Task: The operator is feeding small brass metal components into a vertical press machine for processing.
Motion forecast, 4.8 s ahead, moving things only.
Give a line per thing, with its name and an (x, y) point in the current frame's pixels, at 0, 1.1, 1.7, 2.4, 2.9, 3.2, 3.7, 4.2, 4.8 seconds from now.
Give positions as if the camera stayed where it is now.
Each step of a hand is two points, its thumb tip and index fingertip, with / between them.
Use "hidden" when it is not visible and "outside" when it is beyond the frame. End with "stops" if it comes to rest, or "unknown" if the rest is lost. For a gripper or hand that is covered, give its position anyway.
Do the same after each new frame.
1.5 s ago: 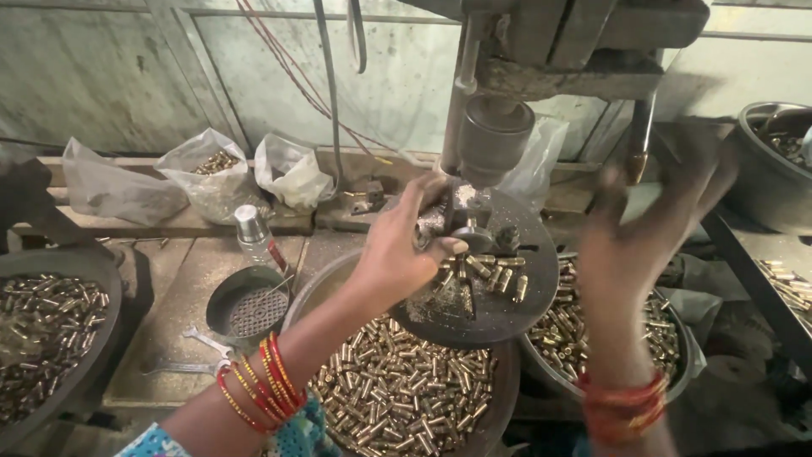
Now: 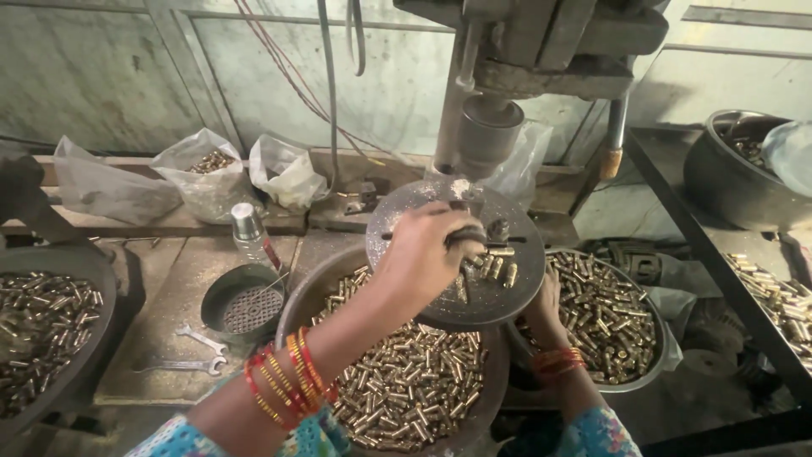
round metal holding jig: (466, 237) (458, 252) (468, 231) (461, 231) (448, 226) (468, 229) (466, 231) (454, 241) (462, 252)
small brass pins: hidden (485, 261) (468, 213) (462, 215) hidden hidden hidden hidden hidden
small brass pins: hidden hidden hidden hidden hidden hidden hidden (563, 246) (490, 252)
left hand: (476, 246)/(480, 229) (458, 252)/(473, 238) (457, 227)/(453, 195) (451, 231)/(438, 167) (453, 233)/(454, 197) (472, 236)/(479, 214) (474, 242)/(479, 223) (459, 255)/(468, 232) (462, 255)/(478, 237)
right hand: (521, 270)/(517, 263) (492, 258)/(487, 237) (511, 251)/(508, 230) (587, 120)/(603, 102) (593, 173)/(599, 159) (564, 258)/(556, 250) (532, 276)/(542, 264) (563, 253)/(563, 243) (491, 257)/(498, 241)

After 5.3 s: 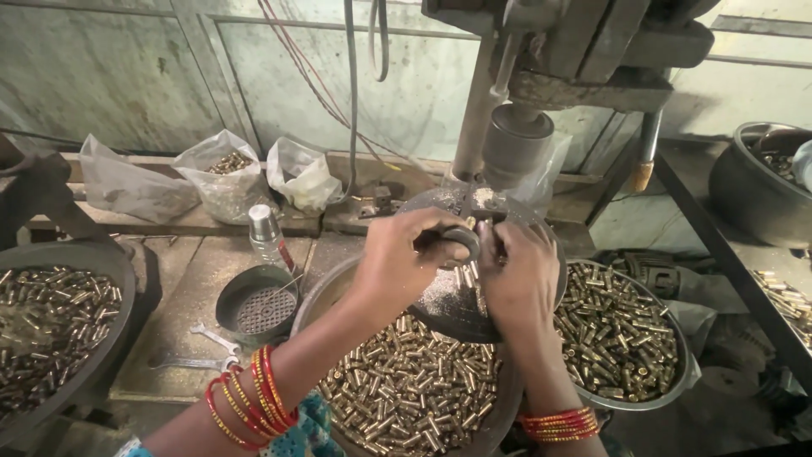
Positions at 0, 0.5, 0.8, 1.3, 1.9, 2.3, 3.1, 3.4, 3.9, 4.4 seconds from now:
round metal holding jig: (457, 242) (453, 238) (463, 243) (492, 245) (482, 241) (486, 239) (492, 243) (481, 266) (491, 261) (488, 269)
small brass pins: hidden hidden hidden hidden hidden hidden hidden hidden (530, 263) (512, 268)
left hand: (464, 251)/(466, 222) (449, 243)/(459, 213) (462, 247)/(474, 223) (489, 249)/(496, 226) (481, 247)/(465, 178) (479, 242)/(463, 172) (489, 249)/(502, 226) (491, 274)/(499, 261) (486, 272)/(505, 245) (488, 277)/(505, 254)
right hand: (484, 232)/(492, 249) (484, 234)/(489, 247) (477, 270)/(488, 260) (504, 282)/(513, 254) (613, 128)/(623, 105) (603, 117)/(606, 106) (546, 286)/(547, 277) (570, 280)/(569, 272) (547, 268)/(549, 253) (525, 268)/(522, 255)

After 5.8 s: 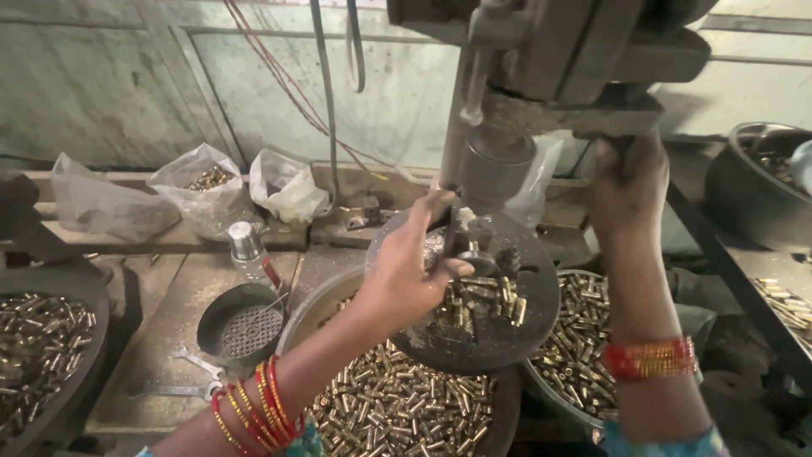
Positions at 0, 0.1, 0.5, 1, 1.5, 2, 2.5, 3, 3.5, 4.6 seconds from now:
round metal holding jig: (473, 263) (476, 265) (480, 268) (475, 256) (481, 267) (439, 283) (444, 285) (476, 303) (466, 294) (464, 263)
small brass pins: hidden hidden hidden hidden hidden hidden (577, 274) (515, 299) (501, 304) (467, 246)
left hand: (461, 264)/(446, 192) (464, 263)/(449, 193) (471, 267)/(455, 195) (468, 265)/(481, 237) (489, 279)/(495, 252) (452, 298)/(449, 270) (450, 303)/(458, 267) (473, 310)/(486, 286) (462, 293)/(474, 293) (457, 265)/(440, 187)
right hand: (605, 151)/(616, 118) (603, 139)/(614, 128) (588, 115)/(597, 100) (559, 266)/(553, 251) (533, 297)/(536, 287) (535, 294)/(535, 283) (580, 287)/(584, 270) (522, 307)/(528, 286) (512, 310)/(511, 287) (619, 192)/(664, 145)

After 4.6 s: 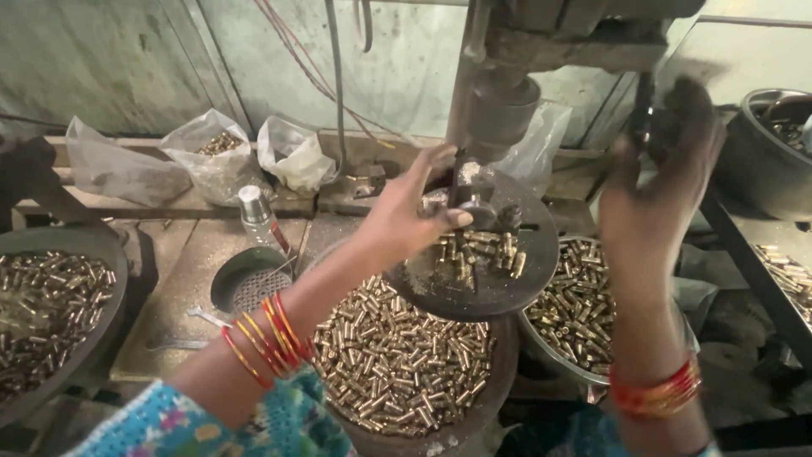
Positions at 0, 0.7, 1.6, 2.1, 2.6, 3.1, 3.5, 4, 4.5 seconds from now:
round metal holding jig: (473, 216) (482, 223) (483, 222) (476, 254) (499, 274) (473, 258) (481, 251) (481, 229) (492, 218)
metal press feed lever with tan tip: (642, 114) hidden (660, 117) stops
small brass pins: hidden hidden hidden (598, 242) (524, 271) (516, 253) (503, 230) (485, 206) (491, 200)
left hand: (466, 218)/(451, 141) (477, 226)/(456, 151) (490, 230)/(494, 210) (483, 263)/(486, 238) (495, 270)/(510, 251) (471, 254)/(483, 243) (484, 256)/(486, 239) (467, 242)/(483, 211) (484, 216)/(454, 151)
right hand: (628, 143)/(675, 92) (604, 87)/(618, 62) (527, 281)/(532, 268) (596, 254)/(611, 237) (528, 266)/(528, 252) (530, 256)/(529, 243) (528, 248)/(522, 230) (510, 257)/(520, 223) (565, 228)/(594, 208)

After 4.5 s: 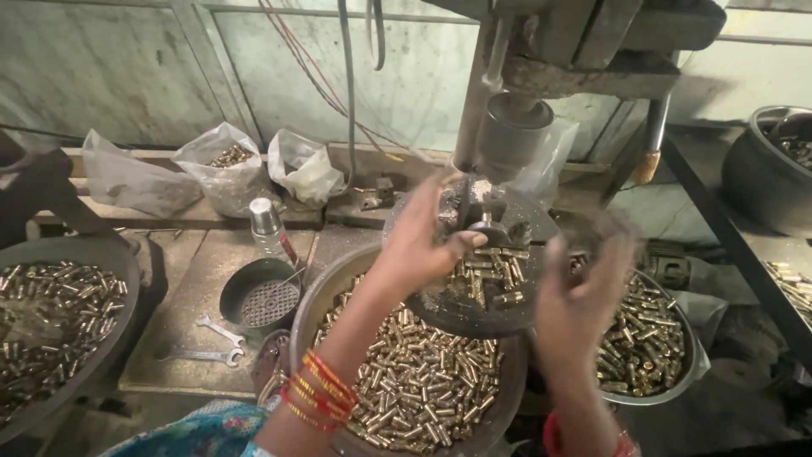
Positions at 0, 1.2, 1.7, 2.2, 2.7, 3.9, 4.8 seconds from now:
round metal holding jig: (488, 235) (481, 236) (448, 289) (403, 306) (385, 295) (355, 262) (383, 306)
handful of brass pins: (492, 273) (492, 273) (492, 273) (451, 268) (463, 271) (368, 261) hidden
left hand: (481, 233)/(452, 170) (479, 244)/(484, 209) (454, 296)/(461, 272) (415, 313)/(414, 298) (390, 302)/(391, 287) (352, 263)/(352, 250) (387, 307)/(381, 294)
right hand: (560, 244)/(587, 226) (623, 131)/(633, 141) (523, 249)/(518, 236) (470, 245)/(483, 257) (476, 260)/(493, 240) (377, 273)/(370, 247) (531, 338)/(512, 319)

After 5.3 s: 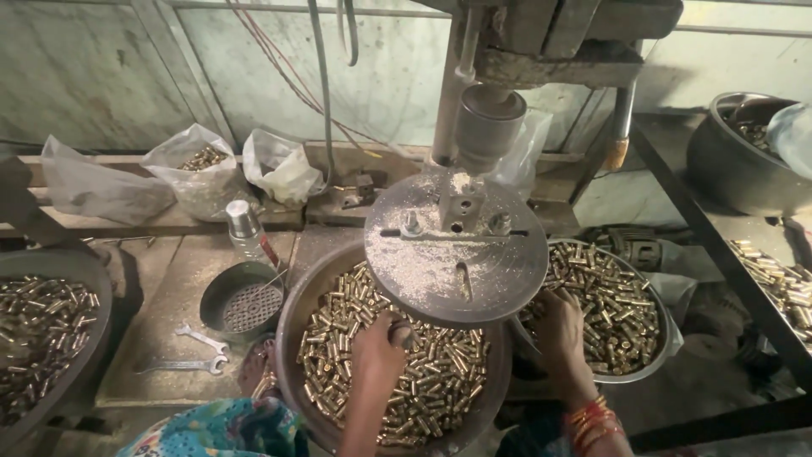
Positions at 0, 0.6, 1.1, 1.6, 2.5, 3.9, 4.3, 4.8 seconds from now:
round metal holding jig: (400, 334) (332, 281) (430, 323) (429, 315) (472, 217) (469, 223) (462, 214) (456, 233)
metal press feed lever with tan tip: (620, 128) (620, 128) (620, 128) (620, 128) (620, 128) (635, 101) (597, 114) (597, 114)
small brass pins: hidden hidden (469, 293) (471, 308) hidden (471, 206) hidden hidden
left hand: (403, 337)/(403, 323) (340, 292)/(337, 274) (420, 312)/(443, 301) (432, 307)/(449, 295) (461, 229)/(474, 198) (461, 225)/(435, 161) (457, 226)/(464, 200) (461, 243)/(464, 235)
right hand: (543, 312)/(534, 294) (586, 269)/(594, 255) (484, 296)/(488, 282) (473, 302)/(467, 289) (508, 276)/(497, 263) (605, 124)/(605, 102) (536, 268)/(539, 263) (546, 276)/(552, 274)

